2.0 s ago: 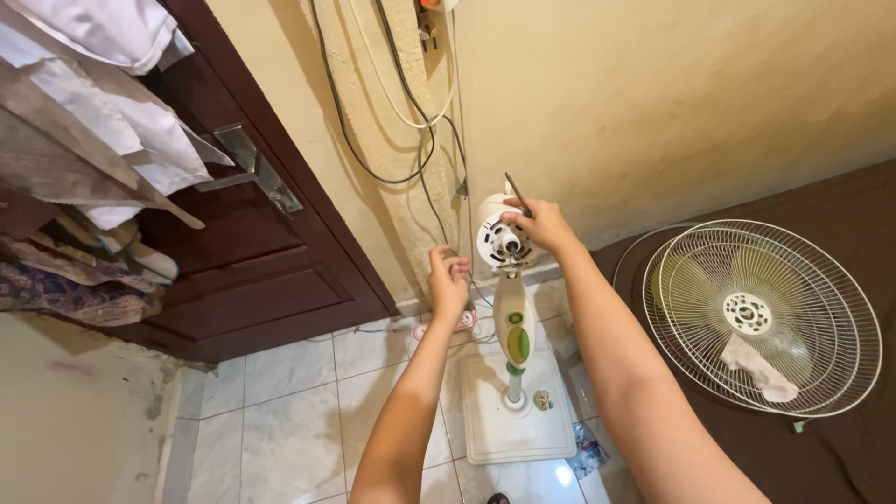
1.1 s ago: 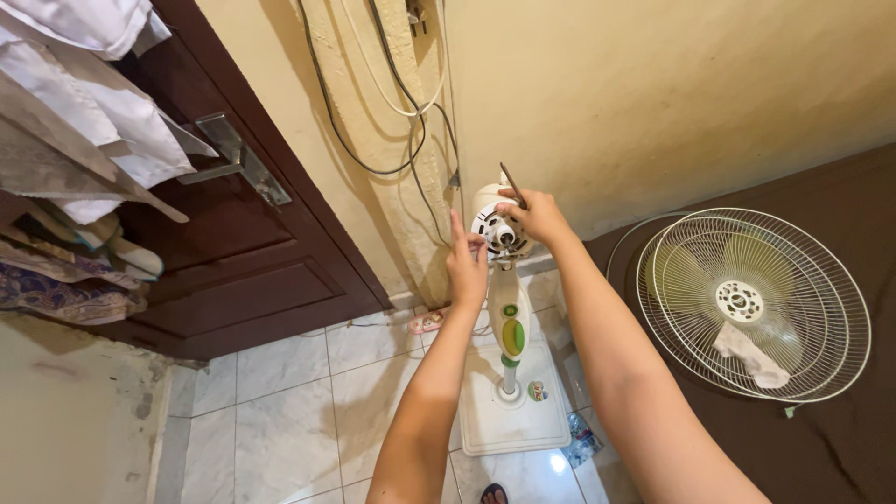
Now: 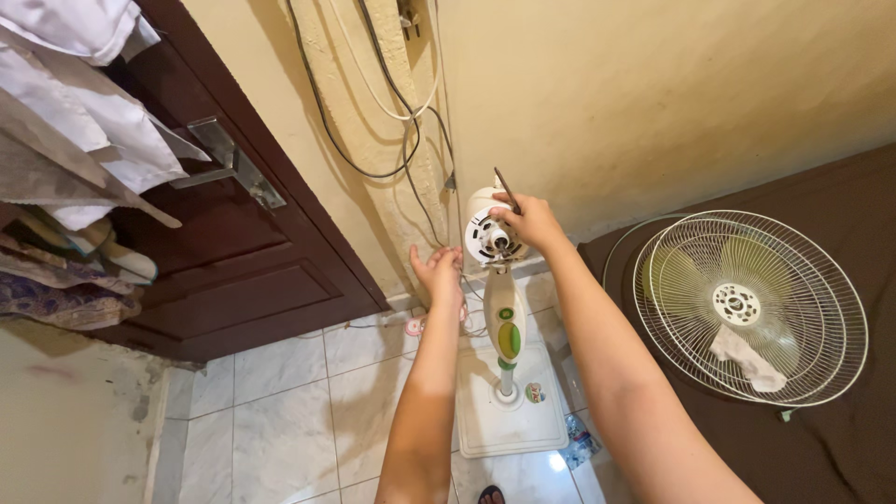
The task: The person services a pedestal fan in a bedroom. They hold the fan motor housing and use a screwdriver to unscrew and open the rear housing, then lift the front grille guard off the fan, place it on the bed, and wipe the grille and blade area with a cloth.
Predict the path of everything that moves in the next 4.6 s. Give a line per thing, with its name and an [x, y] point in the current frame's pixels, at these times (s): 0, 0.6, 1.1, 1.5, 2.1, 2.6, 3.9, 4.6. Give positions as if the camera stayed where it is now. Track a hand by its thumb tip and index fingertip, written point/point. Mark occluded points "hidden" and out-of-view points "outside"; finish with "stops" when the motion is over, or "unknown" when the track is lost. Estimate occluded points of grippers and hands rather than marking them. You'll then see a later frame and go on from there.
brown-handled screwdriver: [510, 193] [512, 199] [510, 208] stops
left hand: [454, 251]/[414, 243] [493, 278]/[462, 222] [496, 280]/[475, 222] [495, 277]/[479, 219] [463, 270]/[463, 264] [471, 263]/[443, 258] [482, 262]/[456, 239] [482, 260]/[458, 237]

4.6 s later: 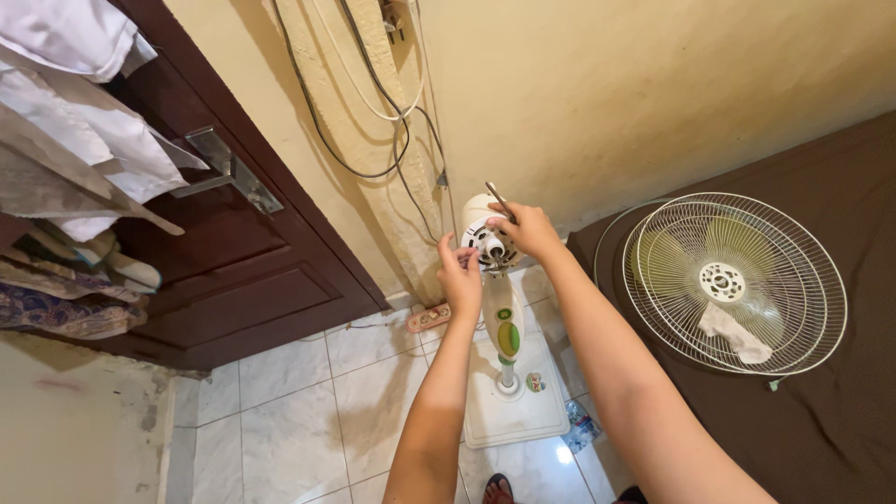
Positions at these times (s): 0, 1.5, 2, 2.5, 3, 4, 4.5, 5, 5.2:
brown-handled screwdriver: [503, 204] [509, 213] [516, 290] [515, 287] [519, 284] [523, 281] [521, 280] [512, 283] [517, 301]
left hand: [476, 253]/[452, 232] [487, 258]/[486, 220] [494, 264]/[489, 228] [496, 264]/[492, 225] [496, 266]/[493, 226] [500, 262]/[496, 223] [498, 263]/[494, 222] [494, 257]/[490, 217] [495, 256]/[491, 216]
right hand: [490, 222]/[493, 205] [502, 229]/[513, 215] [516, 311]/[517, 301] [516, 308]/[513, 289] [516, 308]/[513, 287] [516, 306]/[514, 285] [505, 280]/[499, 290] [495, 285]/[503, 282] [504, 271]/[499, 279]

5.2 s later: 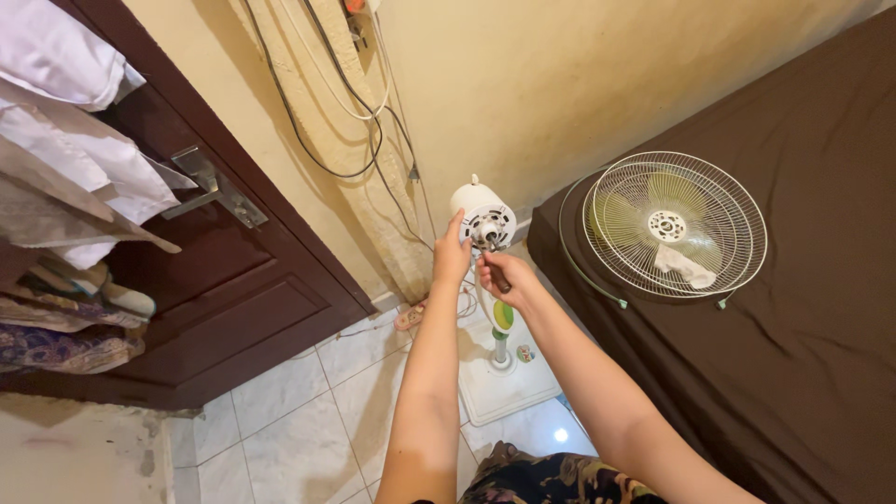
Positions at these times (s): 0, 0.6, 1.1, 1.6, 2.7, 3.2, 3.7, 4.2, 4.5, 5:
brown-handled screwdriver: [497, 273] [491, 276] [485, 266] [482, 258] [494, 266] [498, 278] [493, 284] [495, 282] [494, 273] [482, 264]
left hand: [470, 237]/[461, 201] [476, 242]/[492, 240] [483, 234]/[488, 237] [487, 233]/[493, 236] [481, 197]/[454, 194] [481, 195]/[453, 191] [481, 198]/[454, 196] [443, 226]/[484, 243] [486, 239]/[496, 243] [472, 237]/[487, 242]
right hand: [481, 248]/[478, 256] [485, 250]/[475, 259] [476, 275]/[488, 261] [481, 271]/[485, 254] [476, 270]/[482, 264] [477, 258]/[472, 261] [478, 259]/[479, 264] [488, 255]/[476, 264] [489, 247]/[483, 257] [477, 259]/[476, 251]

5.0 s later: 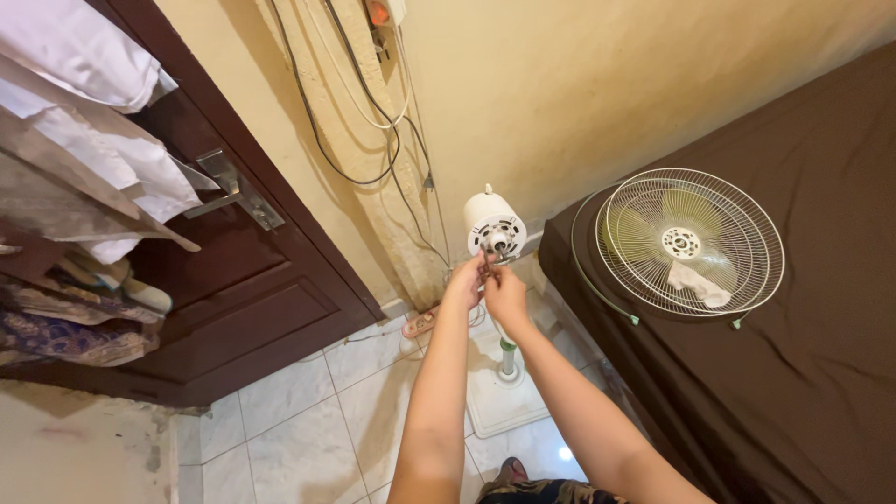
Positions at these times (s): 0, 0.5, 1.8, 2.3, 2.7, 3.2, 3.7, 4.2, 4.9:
brown-handled screwdriver: [493, 274] [497, 281] [503, 264] [512, 279] [504, 277] stops
left hand: [484, 247]/[499, 253] [501, 244]/[497, 248] [490, 211]/[490, 196] stops
right hand: [488, 269]/[488, 261] [483, 286]/[499, 282] [489, 269]/[488, 265] [500, 285]/[502, 277] [497, 282]/[500, 273] [498, 281]/[500, 272] [502, 282]/[503, 274] [500, 278]/[501, 273] [497, 276]/[502, 267]

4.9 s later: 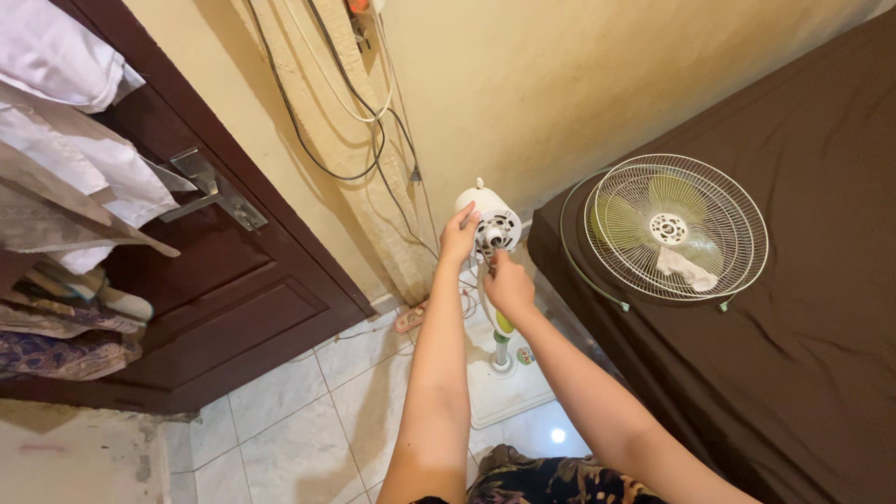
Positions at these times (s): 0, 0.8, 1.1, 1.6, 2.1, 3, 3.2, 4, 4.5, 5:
left hand: [482, 205]/[476, 193] [473, 238]/[490, 245] [483, 235]/[494, 238] [452, 213]/[450, 216] [467, 226]/[463, 202] [469, 232]/[466, 209] [464, 237]/[443, 233] [460, 207]/[451, 213] [487, 200]/[488, 187] [490, 201]/[486, 187]
right hand: [488, 269]/[493, 259] [484, 255]/[475, 266] [482, 268]/[488, 270] [487, 276]/[487, 265] [487, 250]/[488, 252] [481, 248]/[480, 252] [485, 259]/[502, 257] [491, 270]/[489, 260] [486, 260]/[482, 257] [492, 268]/[497, 250]

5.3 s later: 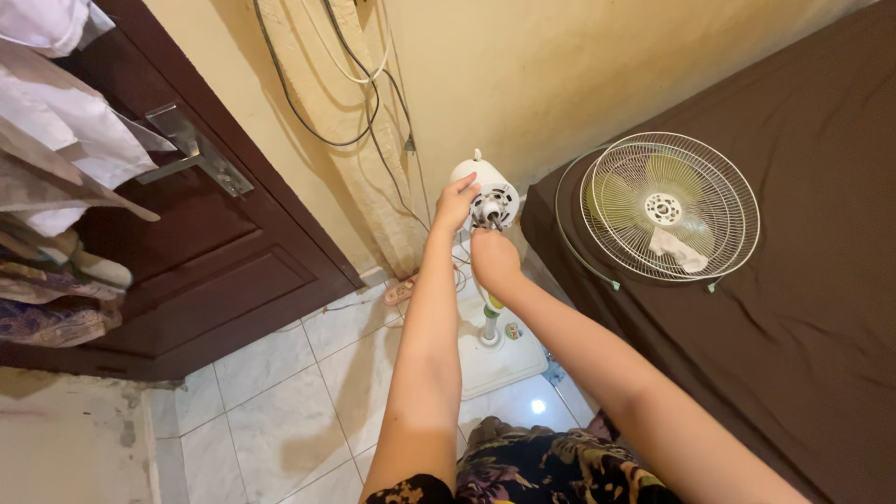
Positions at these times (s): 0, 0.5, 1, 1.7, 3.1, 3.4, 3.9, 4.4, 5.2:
brown-handled screwdriver: [494, 228] [497, 252] [491, 239] [492, 232] [485, 233] [491, 234] [493, 238] [493, 235] [486, 234]
left hand: [484, 175]/[481, 161] [481, 204]/[472, 163] [486, 208]/[497, 216] [476, 190]/[475, 165] [468, 201]/[478, 170] [467, 200]/[477, 173] [473, 191]/[481, 168] [471, 196]/[479, 172] [484, 214]/[491, 222]

